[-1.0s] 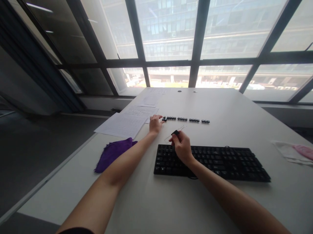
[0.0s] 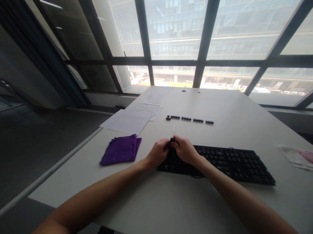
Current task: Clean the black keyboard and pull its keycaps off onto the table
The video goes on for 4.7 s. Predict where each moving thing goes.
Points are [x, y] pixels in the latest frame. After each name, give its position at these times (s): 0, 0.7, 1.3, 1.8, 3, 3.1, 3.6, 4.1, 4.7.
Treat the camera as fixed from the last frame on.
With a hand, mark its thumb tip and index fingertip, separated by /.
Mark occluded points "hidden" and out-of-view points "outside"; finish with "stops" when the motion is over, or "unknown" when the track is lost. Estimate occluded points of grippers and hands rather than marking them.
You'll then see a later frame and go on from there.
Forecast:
wire keycap puller: [173, 140] [176, 141] [179, 137] [179, 136] [183, 133] [183, 133] [182, 133] [186, 132] [180, 137]
black keycap: hidden hidden [174, 143] [172, 140] [172, 123] [173, 122] [172, 118] stops
left hand: [168, 146]/[171, 148] [174, 149]/[175, 149] [173, 146]/[177, 143] [172, 145]/[175, 139] [172, 125]/[173, 124] [172, 123]/[173, 122] [172, 119]/[173, 119] [171, 121]/[172, 118] [174, 145]/[178, 146]
right hand: [173, 143]/[173, 146] [176, 144]/[174, 147] [178, 140]/[177, 142] [177, 138]/[176, 139] [181, 135]/[180, 138] [181, 135]/[180, 138] [180, 135]/[180, 138] [183, 133]/[183, 135] [179, 140]/[180, 143]

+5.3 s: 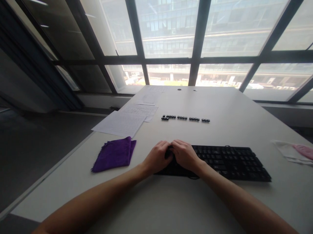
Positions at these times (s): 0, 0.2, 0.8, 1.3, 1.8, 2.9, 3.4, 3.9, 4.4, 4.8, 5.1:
wire keycap puller: [171, 146] [171, 146] [176, 139] [178, 135] [181, 134] [178, 135] [177, 135] [184, 132] [177, 139] [176, 139] [176, 143]
black keycap: hidden hidden hidden [172, 145] [171, 141] [169, 119] stops
left hand: [170, 153]/[172, 152] [173, 151]/[173, 152] [174, 149]/[175, 149] [171, 147]/[174, 144] [171, 143]/[172, 141] [170, 120]/[171, 119] [170, 120]/[171, 119] [169, 125]/[173, 123] [172, 147]/[176, 148] [171, 147]/[175, 149] [172, 149]/[174, 151]
right hand: [173, 148]/[171, 152] [173, 147]/[171, 152] [175, 143]/[175, 146] [176, 138]/[175, 140] [179, 136]/[178, 139] [176, 138]/[176, 140] [176, 138]/[175, 140] [181, 134]/[181, 137] [177, 141]/[177, 145] [176, 142]/[177, 145] [177, 146]/[176, 149]

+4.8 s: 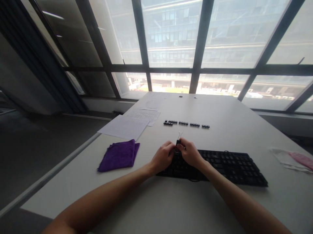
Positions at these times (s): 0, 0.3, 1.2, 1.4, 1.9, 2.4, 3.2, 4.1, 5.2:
wire keycap puller: [179, 142] [178, 146] [184, 142] [183, 144] [185, 141] [186, 139] stops
black keycap: hidden hidden [178, 150] [178, 149] [178, 149] [170, 135] [174, 124] stops
left hand: [173, 150]/[177, 152] [174, 151]/[176, 154] [178, 153]/[180, 147] [177, 152]/[179, 147] [177, 152]/[181, 150] [173, 137]/[173, 136] [175, 125]/[176, 124] [174, 125]/[175, 124] [173, 123]/[174, 122]
right hand: [178, 145]/[179, 148] [179, 149]/[178, 152] [182, 145]/[181, 147] [182, 145]/[180, 147] [182, 143]/[183, 146] [184, 141]/[184, 143] stops

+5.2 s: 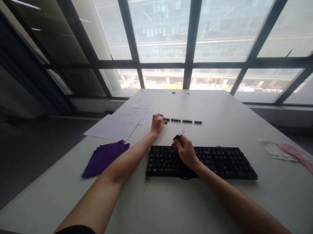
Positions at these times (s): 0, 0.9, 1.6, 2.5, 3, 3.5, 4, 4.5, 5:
wire keycap puller: [177, 138] [174, 144] [178, 142] [180, 138] [181, 137] [180, 138] [180, 138] [183, 136] [179, 140]
black keycap: hidden hidden [173, 150] [174, 148] [166, 129] [168, 122] stops
left hand: [164, 121]/[166, 120] [169, 151]/[172, 153] [174, 153]/[175, 152] [174, 151]/[176, 150] [168, 130]/[169, 129] [169, 123]/[170, 123] [168, 123]/[169, 121] [165, 131]/[168, 131] [171, 148]/[178, 148]
right hand: [175, 140]/[175, 143] [175, 147]/[174, 150] [177, 145]/[176, 149] [178, 140]/[179, 143] [179, 140]/[178, 143] [178, 140]/[178, 143] [178, 140]/[178, 143] [181, 138]/[181, 140] [179, 142]/[179, 146]

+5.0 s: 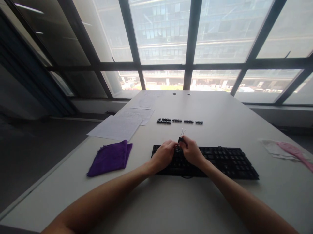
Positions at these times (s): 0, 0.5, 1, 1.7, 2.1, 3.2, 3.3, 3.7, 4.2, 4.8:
wire keycap puller: [180, 140] [175, 146] [178, 144] [180, 139] [184, 136] stops
black keycap: hidden hidden hidden [175, 147] [174, 145] [173, 123] stops
left hand: [173, 147]/[179, 147] [173, 152]/[176, 153] [176, 152]/[177, 153] [173, 150]/[175, 143] [174, 146]/[177, 145] [173, 124]/[174, 123] [174, 124]/[175, 123] [172, 122]/[173, 122] [172, 122]/[173, 121] [167, 118]/[170, 117]
right hand: [180, 142]/[181, 145] [178, 148]/[177, 152] [179, 146]/[178, 150] [180, 142]/[178, 144] [182, 138]/[182, 141] stops

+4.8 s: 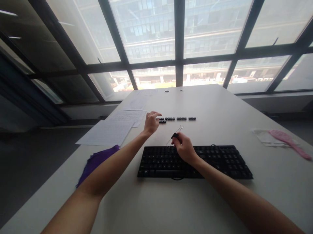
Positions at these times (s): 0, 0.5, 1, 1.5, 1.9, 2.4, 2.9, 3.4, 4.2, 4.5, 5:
wire keycap puller: [175, 136] [177, 134] [173, 144] [177, 143] [179, 140] [183, 136] [181, 136] [180, 137] [180, 138] [180, 138] [184, 137]
black keycap: hidden hidden hidden [173, 152] [172, 150] [167, 138] [168, 124] stops
left hand: [159, 118]/[162, 116] [166, 146]/[173, 143] [167, 149]/[171, 153] [175, 155]/[175, 152] [173, 153]/[174, 145] [169, 140]/[170, 137] [169, 125]/[170, 125] [168, 122]/[169, 121] [168, 122]/[169, 120] [167, 122]/[169, 121] [171, 136]/[176, 137]
right hand: [173, 138]/[173, 141] [177, 137]/[176, 140] [174, 146]/[175, 150] [178, 146]/[176, 150] [177, 143]/[177, 145] [180, 138]/[181, 140] [179, 139]/[179, 141] [178, 140]/[179, 142] [178, 140]/[179, 142] [178, 140]/[179, 143] [182, 140]/[183, 142]

